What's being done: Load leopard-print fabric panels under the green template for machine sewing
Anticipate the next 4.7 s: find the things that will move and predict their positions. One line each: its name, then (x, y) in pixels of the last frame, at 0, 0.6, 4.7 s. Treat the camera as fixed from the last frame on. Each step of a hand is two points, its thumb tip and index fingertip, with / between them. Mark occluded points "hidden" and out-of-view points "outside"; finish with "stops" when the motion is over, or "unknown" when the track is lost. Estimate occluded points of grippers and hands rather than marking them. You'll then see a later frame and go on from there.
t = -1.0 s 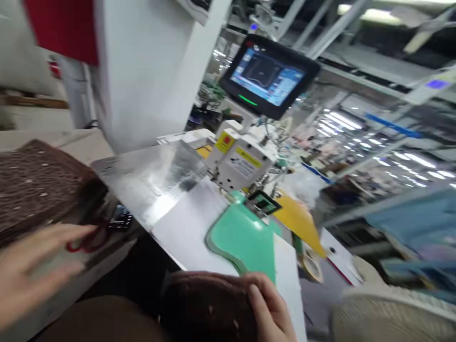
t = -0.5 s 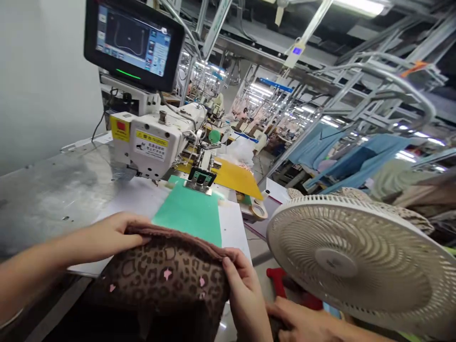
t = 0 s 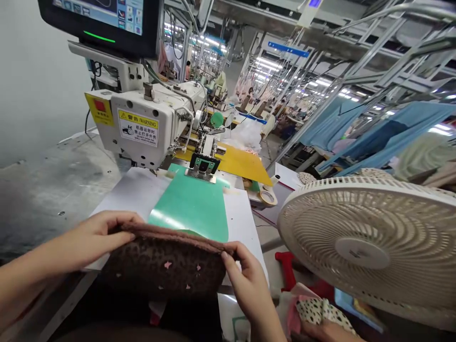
brown leopard-print fabric panel: (165, 264) (176, 255) hidden
left hand: (143, 226)/(149, 230) (167, 199)/(164, 207) (168, 190)/(173, 193)
right hand: (225, 248)/(220, 251) (224, 217)/(224, 223) (224, 197)/(227, 203)

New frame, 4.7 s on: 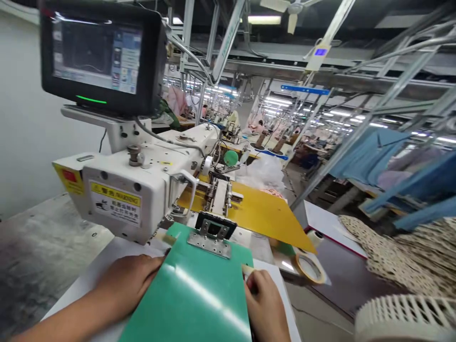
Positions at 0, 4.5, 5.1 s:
left hand: (161, 270)/(170, 268) outside outside
right hand: (245, 280)/(250, 292) outside outside

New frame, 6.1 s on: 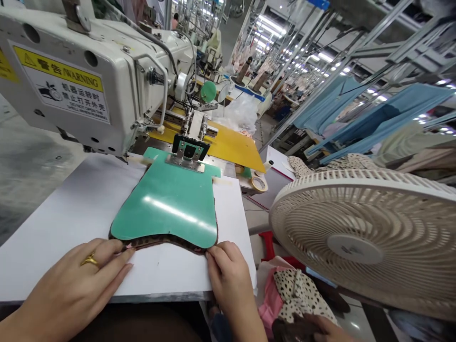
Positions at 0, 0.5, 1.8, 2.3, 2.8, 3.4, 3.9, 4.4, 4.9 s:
brown leopard-print fabric panel: (165, 239) (167, 239) (166, 239) (168, 239) (166, 240) (173, 241) (167, 239) (166, 246) (161, 254)
left hand: (122, 264)/(134, 255) (118, 267)/(132, 250) (113, 271)/(130, 252) unknown
right hand: (213, 254)/(206, 255) (214, 258)/(207, 249) (216, 258)/(210, 254) (226, 239)/(219, 234) (205, 249)/(201, 249) (206, 245)/(203, 251) (215, 255)/(211, 253) (208, 261)/(203, 261) (210, 266)/(206, 270)

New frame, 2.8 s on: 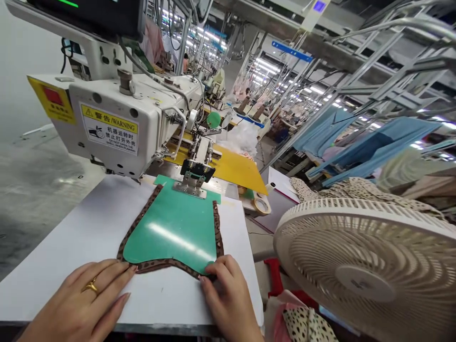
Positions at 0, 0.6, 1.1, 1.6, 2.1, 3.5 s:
brown leopard-print fabric panel: (171, 263) (178, 265) (173, 262) (171, 269) (166, 279) (166, 286)
left hand: (119, 290)/(137, 271) (168, 269)/(168, 269) (131, 288)/(142, 271) (130, 284)/(137, 269) (124, 296)/(117, 301) (115, 311)/(144, 289)
right hand: (209, 275)/(205, 275) (211, 271)/(207, 278) (219, 283)/(216, 280) (212, 289)/(207, 289) (215, 294)/(210, 300) (220, 328)/(212, 321)

